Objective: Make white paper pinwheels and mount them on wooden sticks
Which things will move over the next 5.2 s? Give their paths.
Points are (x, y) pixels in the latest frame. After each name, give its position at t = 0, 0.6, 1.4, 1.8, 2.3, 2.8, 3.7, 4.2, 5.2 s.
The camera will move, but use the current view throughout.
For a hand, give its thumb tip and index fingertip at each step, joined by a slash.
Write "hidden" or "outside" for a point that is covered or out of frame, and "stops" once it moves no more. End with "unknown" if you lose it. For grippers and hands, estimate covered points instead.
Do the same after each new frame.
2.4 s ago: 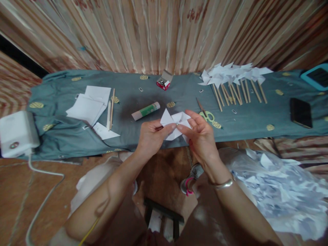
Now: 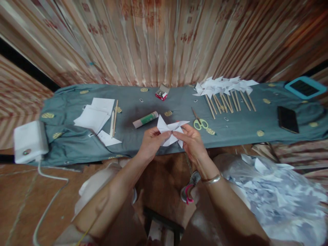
white paper pinwheel: (172, 132) (171, 133) (168, 130) (171, 127) (179, 126) (183, 125) (172, 144) (169, 144) (163, 141)
thin wooden stick: (115, 118) (115, 118) (115, 118) (115, 118) (116, 111) (119, 115) (158, 155) (162, 148) (164, 155)
left hand: (174, 132)/(171, 131) (174, 133)/(171, 132) (142, 116)/(146, 119) (123, 118)/(124, 112) (119, 120)/(118, 112) (120, 115)/(119, 110) (162, 155)/(162, 155) (164, 153)/(167, 153) (164, 155)/(166, 162)
right hand: (172, 133)/(175, 125) (171, 133)/(174, 127) (168, 130)/(172, 125) (172, 127)/(176, 123) (181, 126)/(184, 122) (183, 125)/(186, 121) (175, 145)/(176, 138) (173, 146)/(173, 135) (171, 145)/(167, 132)

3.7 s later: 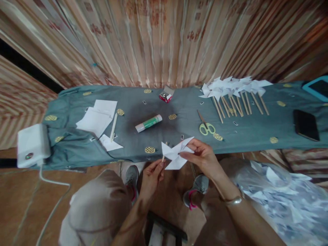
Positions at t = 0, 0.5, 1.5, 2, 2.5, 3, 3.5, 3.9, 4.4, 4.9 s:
white paper pinwheel: (177, 153) (173, 150) (167, 147) (170, 146) (171, 140) (170, 141) (170, 141) (169, 142) (172, 151) (176, 151)
thin wooden stick: (161, 165) (167, 156) (168, 161) (167, 161) (167, 160) (164, 173) (164, 176) (162, 175) (167, 165) (173, 160)
left hand: (165, 163)/(166, 161) (168, 160)/(170, 159) (167, 161)/(170, 169) (166, 161)/(170, 163) (169, 162)/(171, 161) (170, 162)/(171, 159) (173, 164)/(171, 158) (172, 163)/(170, 158) (171, 162)/(172, 159) (173, 163)/(178, 166)
right hand: (180, 154)/(181, 146) (177, 152)/(177, 141) (175, 152)/(171, 138) (174, 146)/(174, 139) (171, 141)/(171, 135) (171, 142)/(172, 136) (168, 144)/(173, 136) (168, 145)/(173, 137) (176, 150)/(174, 149) (185, 150)/(179, 148)

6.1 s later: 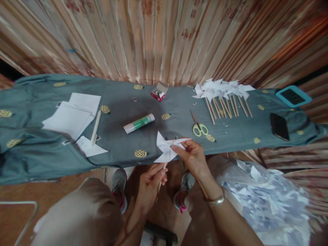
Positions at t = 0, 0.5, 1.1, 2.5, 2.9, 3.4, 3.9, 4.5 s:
white paper pinwheel: (170, 148) (162, 149) (163, 149) (165, 139) (179, 130) (187, 123) (181, 118) (186, 123)
thin wooden stick: (162, 177) (161, 187) (164, 185) (158, 177) (162, 158) (170, 150) (167, 145) (169, 150)
left hand: (166, 170)/(167, 165) (167, 180)/(164, 170) (169, 177)/(166, 171) (165, 173)/(162, 165) (172, 156)/(168, 151) (179, 148)/(177, 143) (174, 144)/(171, 141) (177, 148)/(173, 145)
right hand: (171, 147)/(173, 146) (164, 150)/(165, 148) (164, 150)/(166, 147) (164, 141)/(168, 138) (179, 131)/(180, 128) (187, 123)/(187, 122) (194, 118)/(192, 118) (195, 121)/(195, 122)

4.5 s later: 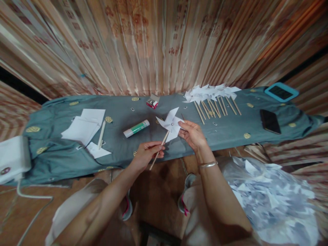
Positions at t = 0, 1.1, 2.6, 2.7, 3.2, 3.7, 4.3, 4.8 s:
white paper pinwheel: (172, 124) (170, 121) (176, 120) (178, 122) (180, 125) (177, 125) (170, 124) (167, 122)
thin wooden stick: (160, 148) (160, 145) (164, 146) (166, 147) (169, 150) (167, 149) (161, 149) (159, 146)
left hand: (166, 146)/(164, 144) (166, 143)/(164, 141) (170, 143)/(168, 140) (172, 144)/(169, 142) (175, 147)/(172, 146) (173, 148)/(171, 146) (165, 146)/(163, 144) (163, 144)/(161, 143)
right hand: (178, 122)/(180, 123) (178, 122)/(176, 126) (203, 121)/(201, 119) (201, 120)/(199, 118) (191, 120)/(186, 122) (187, 123)/(186, 124) (177, 122)/(178, 124) (174, 123)/(176, 127)

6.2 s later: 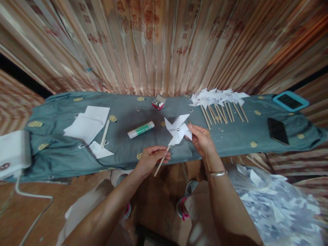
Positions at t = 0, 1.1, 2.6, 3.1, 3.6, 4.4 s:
white paper pinwheel: (178, 129) (174, 126) (175, 128) (173, 126) (172, 125) (171, 125)
left hand: (171, 152)/(168, 150) (169, 149)/(166, 147) (169, 151)/(166, 148) (167, 149)/(165, 147) stops
right hand: (188, 125)/(186, 128) (180, 130)/(179, 132) (185, 129)/(186, 130) (183, 130)/(183, 133) (179, 131)/(180, 135) (173, 135)/(172, 139)

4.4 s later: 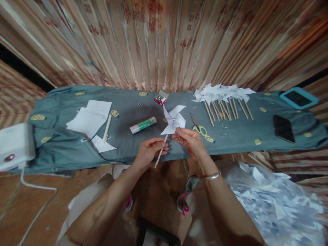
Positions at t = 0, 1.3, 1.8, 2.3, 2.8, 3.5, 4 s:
white paper pinwheel: (174, 120) (179, 123) (177, 121) (177, 122) (180, 124) (177, 121) (177, 120)
right hand: (176, 129)/(175, 134) (186, 126)/(185, 127) (181, 127)/(181, 128) (194, 121)/(190, 125) (191, 123)/(190, 125) (185, 126)/(185, 128) (182, 128)/(181, 131)

